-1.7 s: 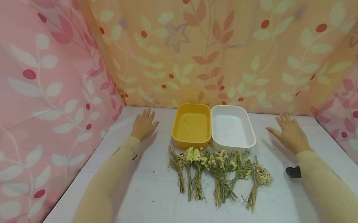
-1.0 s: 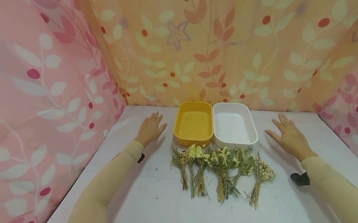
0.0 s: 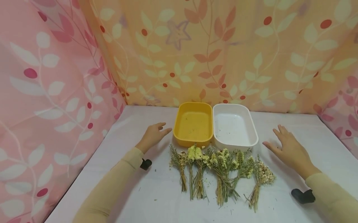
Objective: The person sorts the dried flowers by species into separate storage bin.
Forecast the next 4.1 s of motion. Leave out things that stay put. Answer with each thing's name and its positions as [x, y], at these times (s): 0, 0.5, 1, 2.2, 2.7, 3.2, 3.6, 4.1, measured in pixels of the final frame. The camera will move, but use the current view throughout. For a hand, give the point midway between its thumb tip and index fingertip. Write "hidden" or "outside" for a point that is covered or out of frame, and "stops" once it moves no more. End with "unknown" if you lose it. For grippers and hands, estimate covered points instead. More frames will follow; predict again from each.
left hand: [168, 126] [172, 127] [173, 130] stops
right hand: [270, 137] [269, 141] [269, 145] [266, 165] [262, 172] [262, 179] [264, 184] [263, 190]

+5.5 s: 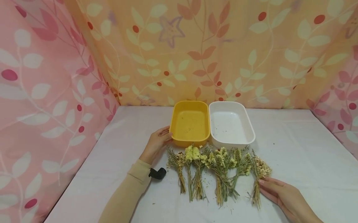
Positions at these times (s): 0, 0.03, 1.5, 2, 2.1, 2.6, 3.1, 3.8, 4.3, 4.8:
cream dried flower bunch with tan stems: [258, 177] [258, 177] [266, 161] [251, 146] [249, 144] [236, 132] [219, 123] [202, 117] [193, 114] [188, 115]
right hand: [263, 179] [263, 179] [266, 163] [252, 149] [252, 147] [238, 135] [219, 126] [202, 119] [194, 116] [189, 117]

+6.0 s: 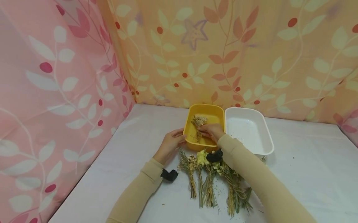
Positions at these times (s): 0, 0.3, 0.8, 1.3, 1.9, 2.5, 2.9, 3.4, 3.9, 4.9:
right hand: [198, 128] [198, 128] [200, 127] [210, 119] [224, 131] [233, 150] [239, 163] [241, 173] [238, 180] [233, 187]

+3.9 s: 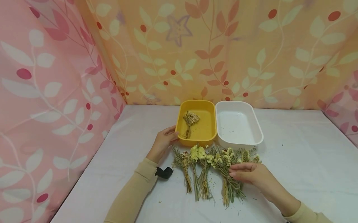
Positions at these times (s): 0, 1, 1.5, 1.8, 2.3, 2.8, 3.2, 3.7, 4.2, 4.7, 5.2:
small yellow flower bunch with lavender sprig: [226, 172] [226, 172] [226, 170] [226, 170] [228, 167] [230, 157] [234, 142] [234, 130] [233, 122] [232, 119] [228, 121]
right hand: [230, 172] [226, 179] [225, 179] [225, 179] [229, 175] [231, 164] [234, 149] [232, 136] [232, 126] [231, 121] [228, 123]

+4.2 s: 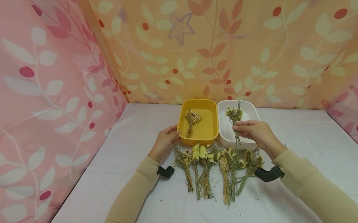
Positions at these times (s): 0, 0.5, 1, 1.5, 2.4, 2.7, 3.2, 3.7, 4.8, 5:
small yellow flower bunch with lavender sprig: [235, 121] [234, 119] [230, 120] [229, 123] [227, 126] stops
right hand: [234, 125] [233, 121] [230, 123] [228, 125] [228, 129] [230, 127] [234, 127] [238, 143] [239, 168] [239, 170]

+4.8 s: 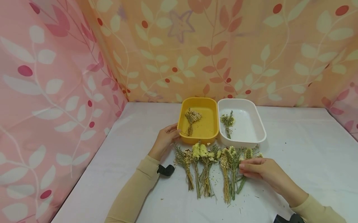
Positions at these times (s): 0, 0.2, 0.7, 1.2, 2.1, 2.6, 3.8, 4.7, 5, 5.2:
yellow flower bunch with green foliage: [233, 169] [233, 169] [233, 169] [233, 169] [233, 168] [235, 169] [239, 147] [240, 122] [239, 115] [238, 114]
right hand: [239, 166] [239, 169] [236, 172] [234, 172] [233, 173] [234, 175] [239, 152] [240, 125] [239, 118] [238, 116]

